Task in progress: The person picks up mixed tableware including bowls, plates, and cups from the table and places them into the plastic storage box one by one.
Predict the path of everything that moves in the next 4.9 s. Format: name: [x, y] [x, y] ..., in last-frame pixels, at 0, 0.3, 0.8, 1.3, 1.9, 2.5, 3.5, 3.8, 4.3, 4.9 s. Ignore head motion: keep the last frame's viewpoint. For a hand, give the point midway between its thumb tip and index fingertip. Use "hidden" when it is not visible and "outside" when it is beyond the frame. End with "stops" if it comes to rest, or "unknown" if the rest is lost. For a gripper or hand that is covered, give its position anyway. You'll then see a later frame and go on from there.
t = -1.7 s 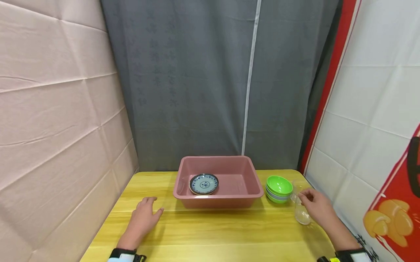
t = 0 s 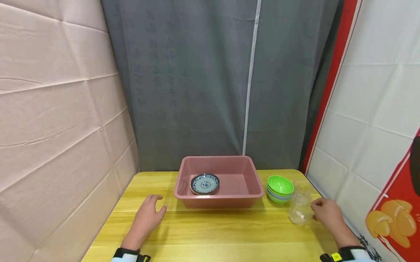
clear glass cup: [300, 210] [281, 213] [248, 219] [231, 223] [227, 222] [226, 209] [227, 170] [227, 170] [227, 175] [225, 177]
left hand: [162, 204] [173, 204] [206, 210] [222, 213] [217, 216] [216, 198] [218, 167] [218, 166] [217, 171] [217, 171]
right hand: [315, 208] [293, 209] [256, 213] [237, 216] [233, 214] [249, 217] [251, 229] [252, 230] [254, 229] [258, 231]

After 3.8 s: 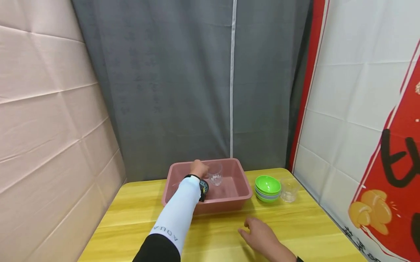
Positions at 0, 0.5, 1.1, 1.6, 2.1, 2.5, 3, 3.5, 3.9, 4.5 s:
left hand: [207, 170] [207, 175] [206, 175] [207, 177] [211, 175] [210, 175] [186, 203] [162, 221] [158, 227] [159, 230]
right hand: [242, 232] [244, 231] [248, 233] [249, 234] [250, 235] [251, 235] [254, 232] [261, 229] [266, 224] [296, 194]

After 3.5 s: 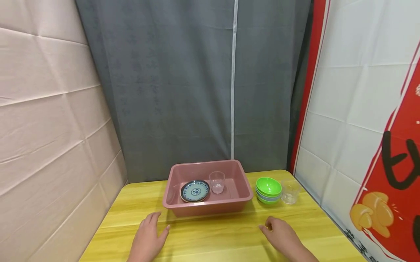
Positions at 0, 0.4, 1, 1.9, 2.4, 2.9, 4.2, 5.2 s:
clear glass cup: [290, 192] [290, 192] [290, 192] [290, 192] [292, 196] [292, 199] [227, 223] [220, 227]
left hand: [163, 222] [158, 228] [160, 231] [163, 231] [161, 230] [159, 226] [217, 215] [209, 222]
right hand: [262, 230] [267, 226] [297, 195] [301, 191] [304, 193] [303, 195] [235, 216] [228, 219]

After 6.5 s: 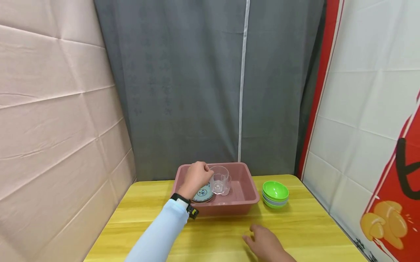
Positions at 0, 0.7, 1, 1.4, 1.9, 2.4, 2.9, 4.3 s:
clear glass cup: [219, 180] [221, 170] [222, 172] [223, 178] stops
left hand: [207, 177] [213, 169] [214, 171] [214, 175] [213, 177] [214, 172] [199, 179] [177, 238]
right hand: [246, 238] [246, 238] [247, 240] [247, 239] [247, 241] [247, 241] [249, 241] [264, 227]

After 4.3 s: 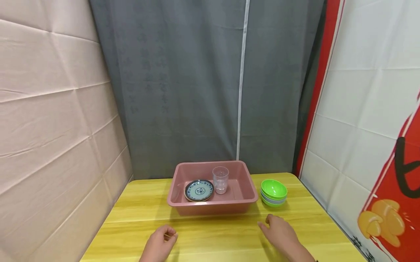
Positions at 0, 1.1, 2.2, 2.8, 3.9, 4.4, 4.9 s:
green plastic bowl: [274, 189] [274, 189] [275, 186] [266, 188] [225, 202] [218, 207] [215, 206]
left hand: [175, 237] [174, 239] [174, 239] [180, 229] [198, 209] [205, 205] [203, 205]
right hand: [263, 226] [287, 192] [290, 185] [279, 186] [235, 199] [229, 202] [226, 203]

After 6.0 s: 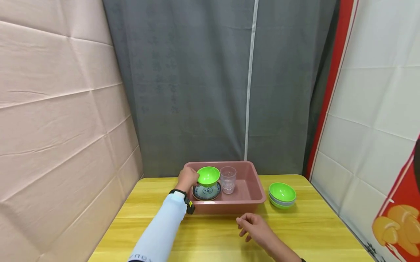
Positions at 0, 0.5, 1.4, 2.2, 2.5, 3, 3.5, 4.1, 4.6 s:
green plastic bowl: [208, 176] [206, 181] stops
left hand: [196, 180] [194, 182] [195, 188] [197, 185] [195, 181] [179, 199] [175, 220] [178, 223] [178, 227]
right hand: [238, 225] [240, 228] [244, 231] [245, 231] [252, 225] [264, 217] [268, 216] [289, 201] [296, 192]

